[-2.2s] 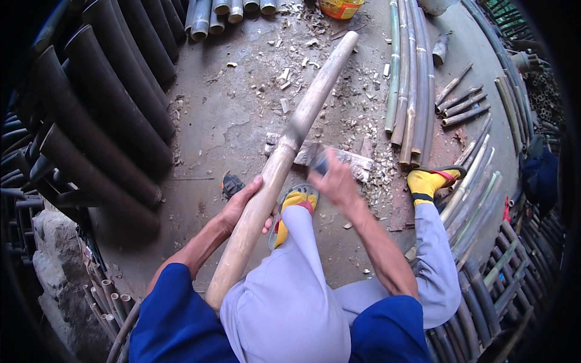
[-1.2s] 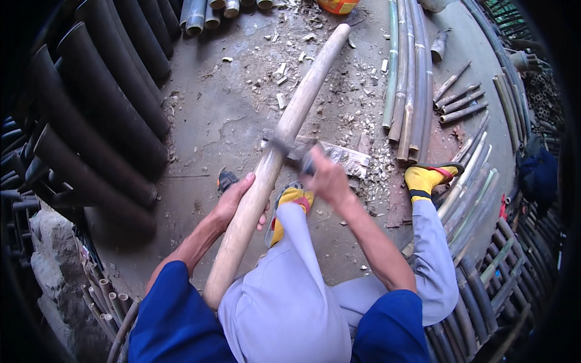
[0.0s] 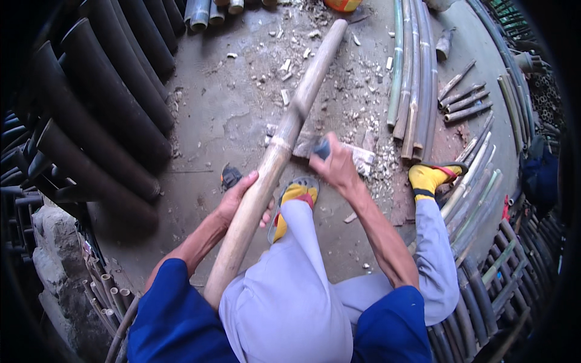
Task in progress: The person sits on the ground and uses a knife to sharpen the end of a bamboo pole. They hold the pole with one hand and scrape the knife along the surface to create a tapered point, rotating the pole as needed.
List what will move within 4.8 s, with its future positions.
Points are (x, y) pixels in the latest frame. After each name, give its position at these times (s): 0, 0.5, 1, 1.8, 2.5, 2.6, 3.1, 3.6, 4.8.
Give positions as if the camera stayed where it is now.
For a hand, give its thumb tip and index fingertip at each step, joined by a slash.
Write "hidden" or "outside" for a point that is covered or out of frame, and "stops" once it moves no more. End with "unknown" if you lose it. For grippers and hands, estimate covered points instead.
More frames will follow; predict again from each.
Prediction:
pale scraped bamboo pole: (277, 152) (275, 152) (273, 153) (270, 151) (366, 51) (394, 34) (400, 45) stops
long knife: (311, 133) (307, 136) (278, 161) (259, 155) (350, 175) (348, 172) (336, 168) (368, 191) (368, 191)
wooden chopping block: (316, 148) (316, 148) (316, 148) (316, 148) (316, 148) (316, 148) (317, 137) (323, 149) (335, 150)
left hand: (250, 169)/(273, 184) (249, 170)/(274, 187) (247, 172)/(276, 187) (242, 172)/(271, 192) (359, 78)/(345, 55) (372, 94)/(366, 70) (288, 140)/(306, 113) (291, 148)/(299, 122) (238, 125)/(232, 107)
right hand: (306, 159)/(318, 151) (308, 162)/(317, 153) (298, 175)/(303, 165) (292, 178)/(302, 169) (328, 204)/(342, 202) (331, 202)/(345, 200) (315, 195)/(331, 196) (390, 219)/(397, 210) (420, 289)/(420, 285)

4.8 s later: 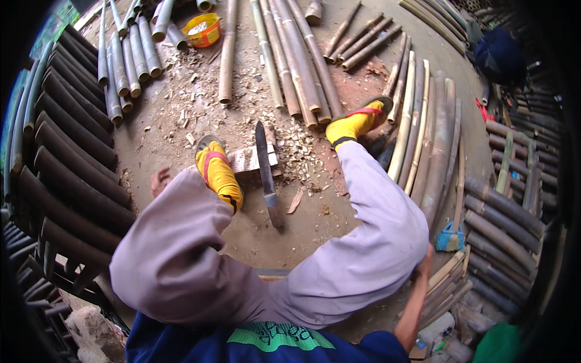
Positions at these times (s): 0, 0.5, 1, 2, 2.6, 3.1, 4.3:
dark brown bamboo pole: hidden (445, 53) (153, 155) (163, 141) (167, 135) (169, 132) (162, 140)
long knife: (267, 174) (267, 174) (277, 169) (277, 171) (292, 146) (276, 158) (285, 143)
left hand: (170, 175)/(161, 164) (188, 71)/(217, 50) (89, 137)/(94, 124) (122, 127)/(119, 109) (122, 126)/(123, 97) (124, 134)/(129, 97) (108, 139)/(110, 110)
right hand: (418, 245)/(418, 240) (407, 187)/(438, 151) (272, 210)/(287, 197) (266, 184)/(278, 182) (277, 174)/(290, 169) (273, 180)/(285, 181) (270, 172)/(283, 166)

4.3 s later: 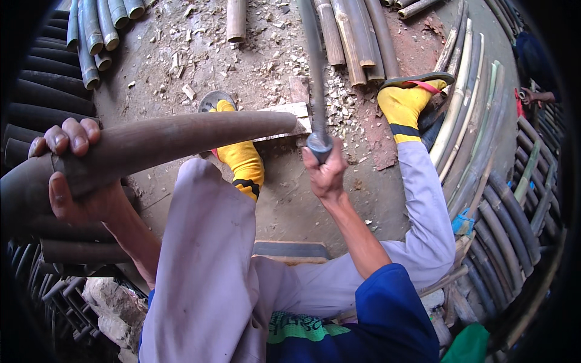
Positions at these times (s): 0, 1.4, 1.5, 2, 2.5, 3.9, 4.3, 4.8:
long knife: (318, 100) (313, 103) (295, 107) (297, 108) (296, 105) (304, 109) (307, 106) (314, 96)
left hand: (55, 193)/(41, 142) (64, 207)/(42, 137) (66, 211)/(45, 138) (50, 175)/(49, 126) (54, 199)/(43, 150) (61, 186)/(56, 139) (45, 160)/(44, 132) (49, 171)/(45, 142)

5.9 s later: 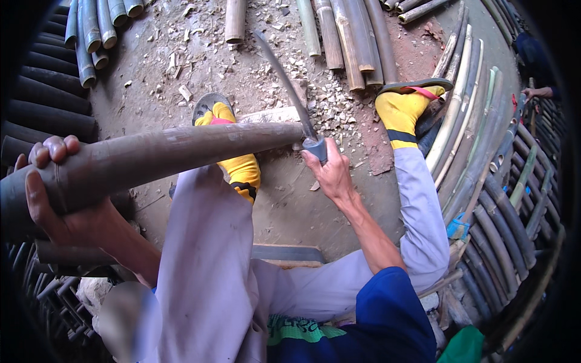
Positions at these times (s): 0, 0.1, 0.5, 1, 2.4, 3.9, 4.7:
dark brown bamboo pole: (136, 159) (136, 161) (139, 169) (132, 180) (20, 119) (132, 141) (135, 157)
long knife: (300, 107) (315, 101) (323, 99) (293, 114) (362, 80) (306, 119) (316, 107)
left hand: (37, 188)/(30, 150) (38, 193)/(29, 154) (37, 213)/(28, 161) (56, 245)/(30, 176) unknown
right hand: (306, 154)/(318, 147) (307, 154)/(319, 145) (309, 152)/(319, 147) (305, 153)/(317, 148) (334, 143)/(347, 133) (304, 154)/(314, 149) (306, 153)/(318, 147)

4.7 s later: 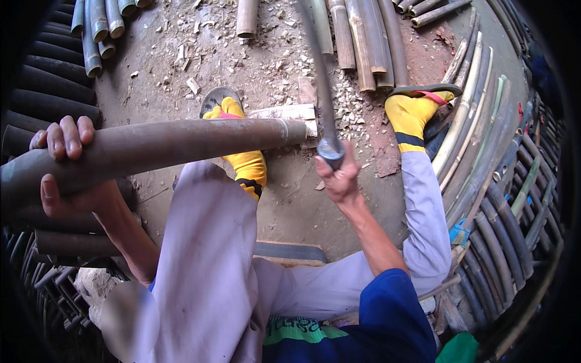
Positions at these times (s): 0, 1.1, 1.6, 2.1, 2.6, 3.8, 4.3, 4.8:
dark brown bamboo pole: (141, 148) (141, 156) (141, 145) (141, 156) (142, 150) (139, 157) (141, 150) (141, 160)
long knife: (325, 104) (306, 104) (326, 96) (310, 117) (301, 105) stops
left hand: (46, 196)/(43, 141) (40, 211)/(30, 158) (33, 176)/(30, 149) (32, 207)/(24, 166) (28, 193)/(29, 167) (28, 205)/(22, 173) (26, 185)/(28, 168) (28, 213)/(29, 190)

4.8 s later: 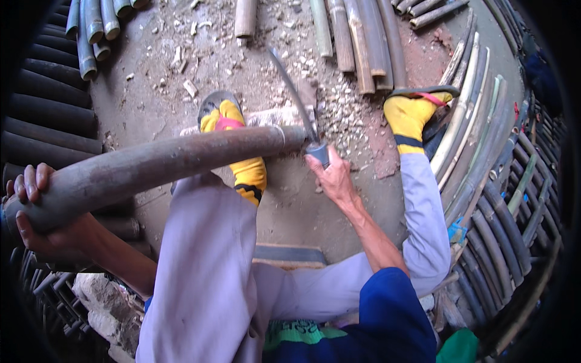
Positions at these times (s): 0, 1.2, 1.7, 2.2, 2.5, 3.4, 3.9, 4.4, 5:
dark brown bamboo pole: (141, 167) (146, 174) (107, 148) (157, 186) (203, 177) (207, 182) (213, 177) stops
long knife: (302, 111) (310, 109) (331, 117) (306, 134) (213, 157) (233, 156) (251, 126) (251, 103) (235, 140)
left hand: (25, 225)/(24, 200) (24, 243)/(21, 214) unknown
right hand: (310, 156)/(320, 151) (310, 157)/(318, 153) (326, 161)/(332, 157) (298, 176)/(317, 156) (259, 186)/(267, 171) (256, 161)/(264, 143) (260, 149)/(269, 136) (257, 146)/(265, 131) (255, 158)/(260, 145)

